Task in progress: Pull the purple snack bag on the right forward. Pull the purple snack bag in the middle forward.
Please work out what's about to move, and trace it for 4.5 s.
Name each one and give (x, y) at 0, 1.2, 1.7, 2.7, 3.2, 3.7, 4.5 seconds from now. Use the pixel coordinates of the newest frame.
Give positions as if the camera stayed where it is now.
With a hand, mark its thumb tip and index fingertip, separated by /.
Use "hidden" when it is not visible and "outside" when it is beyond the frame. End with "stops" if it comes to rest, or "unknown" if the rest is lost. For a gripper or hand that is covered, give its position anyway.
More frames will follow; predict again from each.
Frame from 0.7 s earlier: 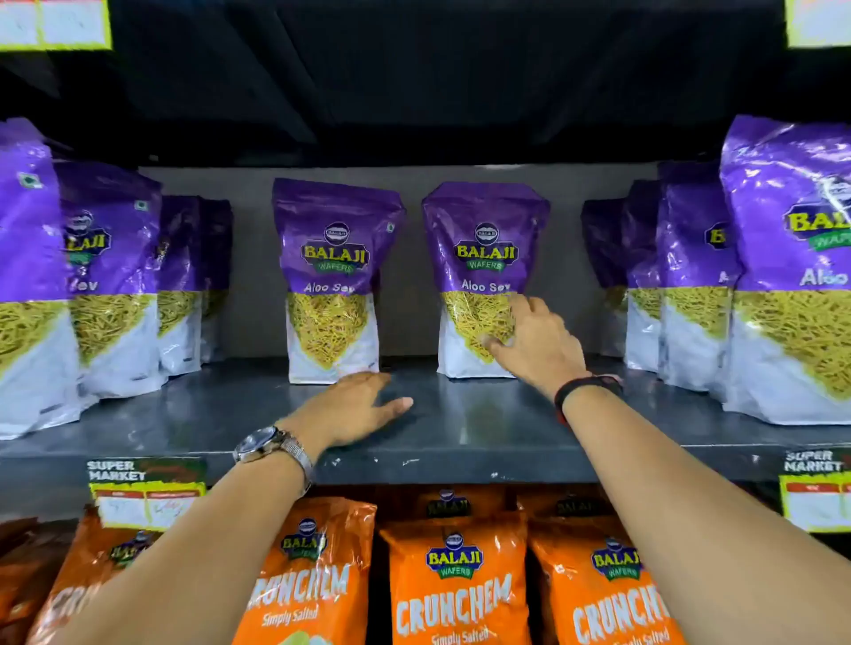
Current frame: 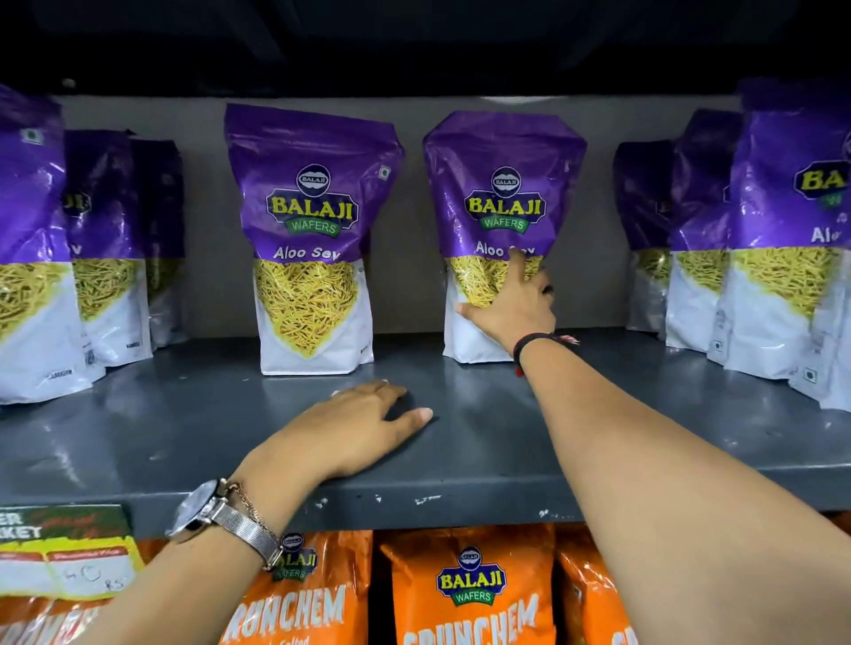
purple Balaji Aloo Sev bag: (503, 237) (528, 234) (562, 235) (580, 231) stops
left hand: (432, 408)/(412, 381) (433, 408)/(408, 384) (438, 412)/(414, 387) (432, 408)/(409, 388) (351, 420)/(334, 410) (187, 406)/(189, 391) (193, 405)/(197, 385)
right hand: (460, 305)/(514, 250) (480, 317)/(546, 247) (504, 335)/(583, 248) (511, 345)/(606, 241) (439, 314)/(521, 220) (228, 319)/(271, 246) (262, 312)/(307, 242)

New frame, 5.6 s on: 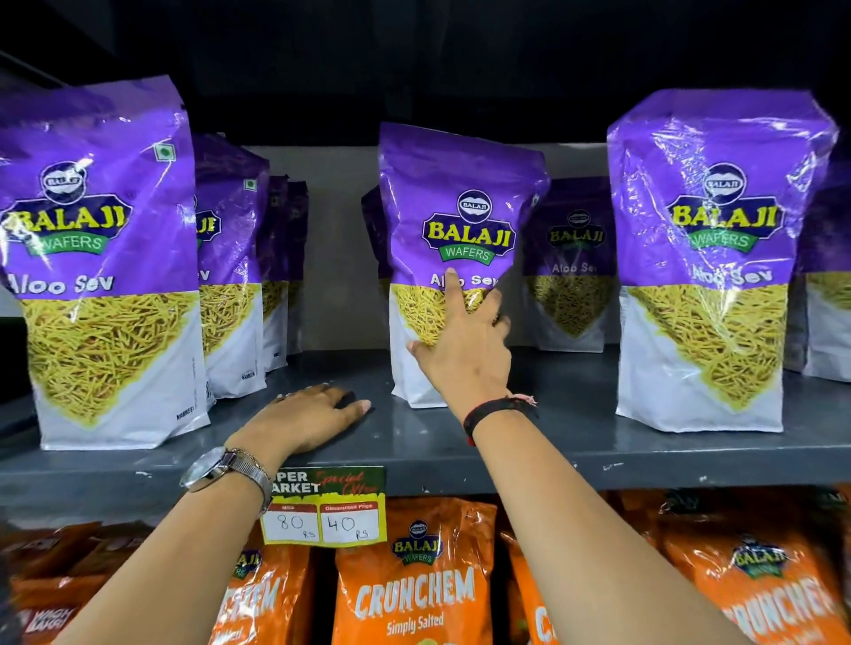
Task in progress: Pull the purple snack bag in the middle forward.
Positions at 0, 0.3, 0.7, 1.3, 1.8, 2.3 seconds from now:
purple Balaji Aloo Sev bag: (460, 267) (462, 268) (471, 268) (485, 268) (483, 271) (475, 272)
right hand: (414, 339)/(453, 265) (413, 342)/(457, 265) (411, 349)/(462, 263) (409, 361)/(468, 261) (406, 371)/(468, 264) (406, 360)/(461, 271)

